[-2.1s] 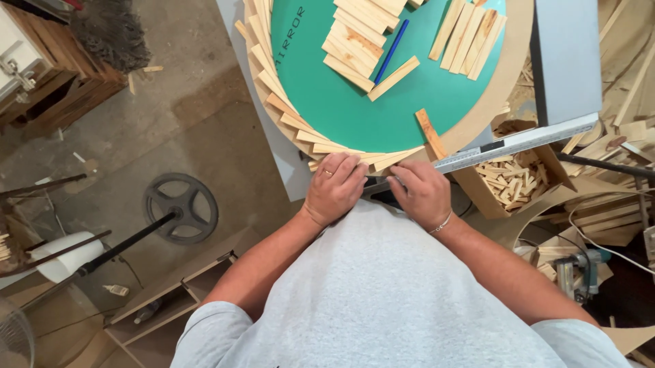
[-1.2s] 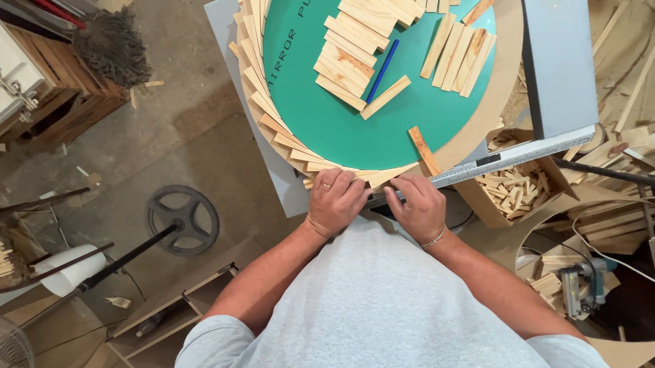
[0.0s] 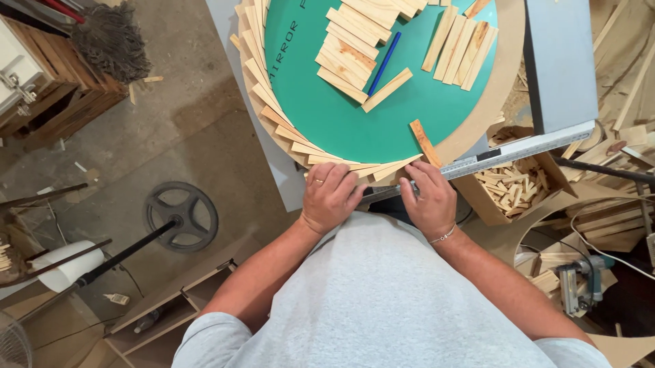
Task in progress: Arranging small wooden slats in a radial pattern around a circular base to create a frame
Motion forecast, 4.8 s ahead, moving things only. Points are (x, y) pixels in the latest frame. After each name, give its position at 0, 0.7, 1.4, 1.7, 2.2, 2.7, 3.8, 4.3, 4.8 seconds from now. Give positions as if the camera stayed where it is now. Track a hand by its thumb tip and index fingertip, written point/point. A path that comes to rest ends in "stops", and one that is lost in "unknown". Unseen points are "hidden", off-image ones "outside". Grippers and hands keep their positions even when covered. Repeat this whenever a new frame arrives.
left hand: (366, 183)/(357, 177) (329, 180)/(320, 173) (332, 181)/(326, 173) (327, 179)/(320, 175) (330, 181)/(323, 178) (317, 173)/(306, 161) (305, 167)/(288, 150) (287, 154)/(264, 135) (285, 151)/(273, 130)
right hand: (403, 177)/(407, 165) (392, 184)/(396, 172) (393, 185)/(395, 173) (392, 188)/(393, 175) stops

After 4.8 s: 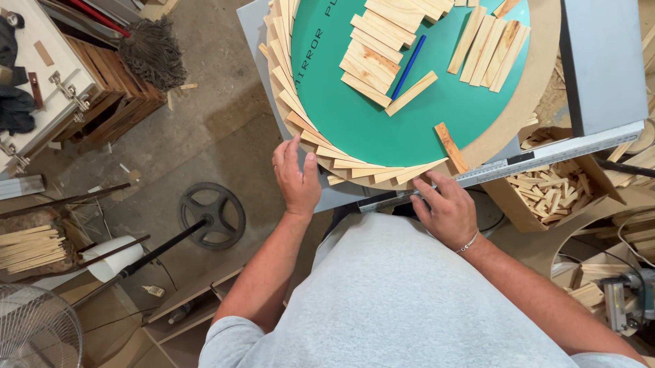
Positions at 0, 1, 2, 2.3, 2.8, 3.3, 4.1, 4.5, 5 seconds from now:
left hand: (311, 155)/(299, 135) (309, 156)/(298, 135) (293, 133)/(286, 114) (285, 126)/(279, 109) (272, 107)/(278, 91) (269, 105)/(277, 94) (258, 94)/(266, 78) (277, 153)/(278, 135) (313, 182)/(314, 158)
right hand: (413, 194)/(415, 180) (413, 194)/(414, 180) (413, 195)/(414, 180) (413, 195)/(414, 181) (413, 195)/(415, 180) (414, 194)/(414, 181) (420, 199)/(418, 184) (459, 174)/(465, 166) (452, 167)/(463, 158)

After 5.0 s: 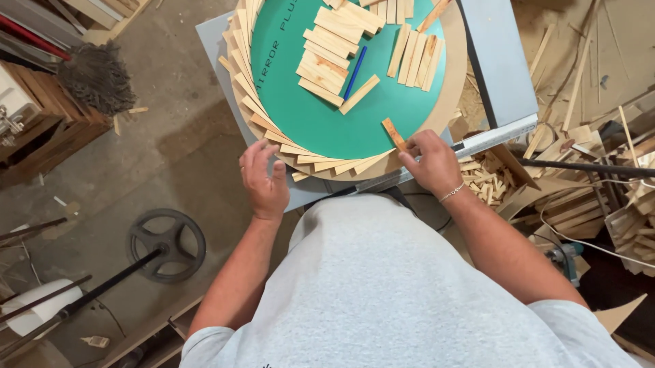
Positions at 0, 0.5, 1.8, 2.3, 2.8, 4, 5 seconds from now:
pale wooden slat: (359, 94) (359, 94) (387, 169) (388, 166) (390, 157) stops
pale wooden slat: (433, 65) (433, 65) (433, 65) (433, 65) (433, 65) (431, 69) (406, 162)
left hand: (279, 167)/(278, 149) (345, 128)/(337, 121) (364, 184)/(366, 167) (366, 185)/(363, 169) (365, 184)/(363, 169) (370, 174)/(361, 171) (373, 174)/(363, 168)
right hand: (400, 154)/(408, 145) (399, 115)/(398, 96) (381, 181)/(379, 185) (382, 176)/(380, 188) (387, 165)/(384, 176) (450, 75)/(435, 47) (403, 174)/(411, 169)

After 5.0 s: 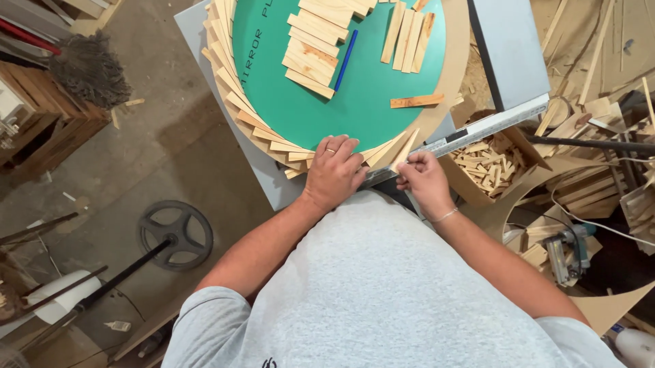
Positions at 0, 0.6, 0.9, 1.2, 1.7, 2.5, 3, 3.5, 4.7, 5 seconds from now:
pale wooden slat: (405, 150) (403, 137) (404, 137) (404, 137) (404, 137) (404, 138) (404, 136) stops
left hand: (368, 167)/(358, 161) (368, 168)/(358, 161) (368, 167)/(358, 162) (370, 166)/(358, 161) (372, 165)/(356, 161) (373, 164)/(357, 160) (374, 161)/(357, 160) (376, 160)/(358, 157) (379, 161)/(358, 159) (324, 147)/(318, 152)
right hand: (401, 165)/(411, 158) (402, 144)/(403, 147) (403, 144)/(404, 146) (410, 138)/(413, 138) (411, 135)/(422, 122) (410, 137)/(422, 120) (410, 136)/(425, 116) (413, 138)/(422, 120) (396, 156)/(415, 137) (392, 162)/(408, 141)

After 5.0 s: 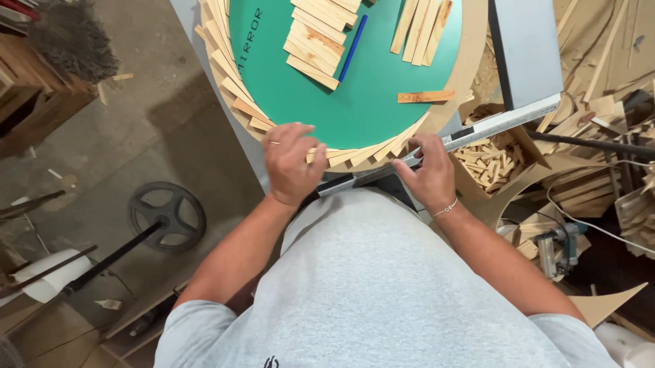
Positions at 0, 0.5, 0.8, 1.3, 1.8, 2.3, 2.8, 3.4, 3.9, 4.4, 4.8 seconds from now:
orange-stained wooden slat: (426, 97) (426, 97) (426, 97) (427, 87) (439, 123) (429, 118) stops
left hand: (324, 145)/(317, 149) (300, 150)/(291, 157) (305, 153)/(296, 159) (314, 159)/(305, 164) (315, 158)/(305, 162) (315, 155)/(305, 159) (309, 159)/(300, 163) (358, 172)/(347, 169) (379, 156)/(373, 151) stops
right hand: (394, 160)/(412, 140) (399, 155)/(415, 137) (402, 154)/(418, 135) (443, 93)/(442, 83) (435, 136)/(439, 136) (427, 129)/(431, 130) (425, 124)/(427, 126) (423, 135)/(435, 120) (420, 140)/(429, 126) (396, 153)/(423, 127) (395, 153)/(424, 127)

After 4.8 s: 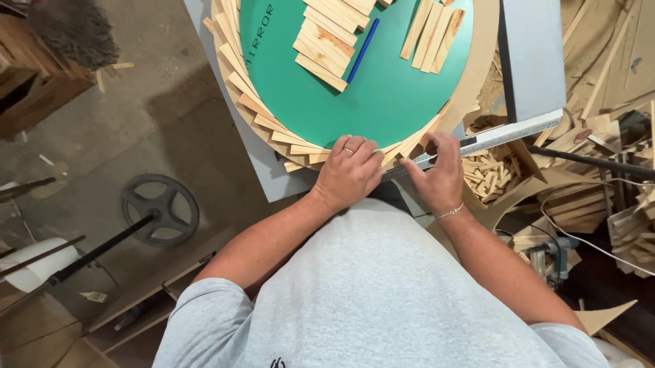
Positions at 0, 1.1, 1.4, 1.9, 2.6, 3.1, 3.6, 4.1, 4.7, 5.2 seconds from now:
left hand: (385, 165)/(381, 157) outside/(396, 366) outside (325, 271)/(350, 220) (349, 212)/(349, 192) (355, 200)/(349, 170) (343, 191)/(338, 176) (341, 192)/(334, 171) (314, 181)/(303, 164) (321, 186)/(313, 165)
right hand: (400, 160)/(431, 135) (416, 169)/(421, 159) (389, 181)/(392, 161) (399, 174)/(403, 158) (431, 143)/(431, 132) stops

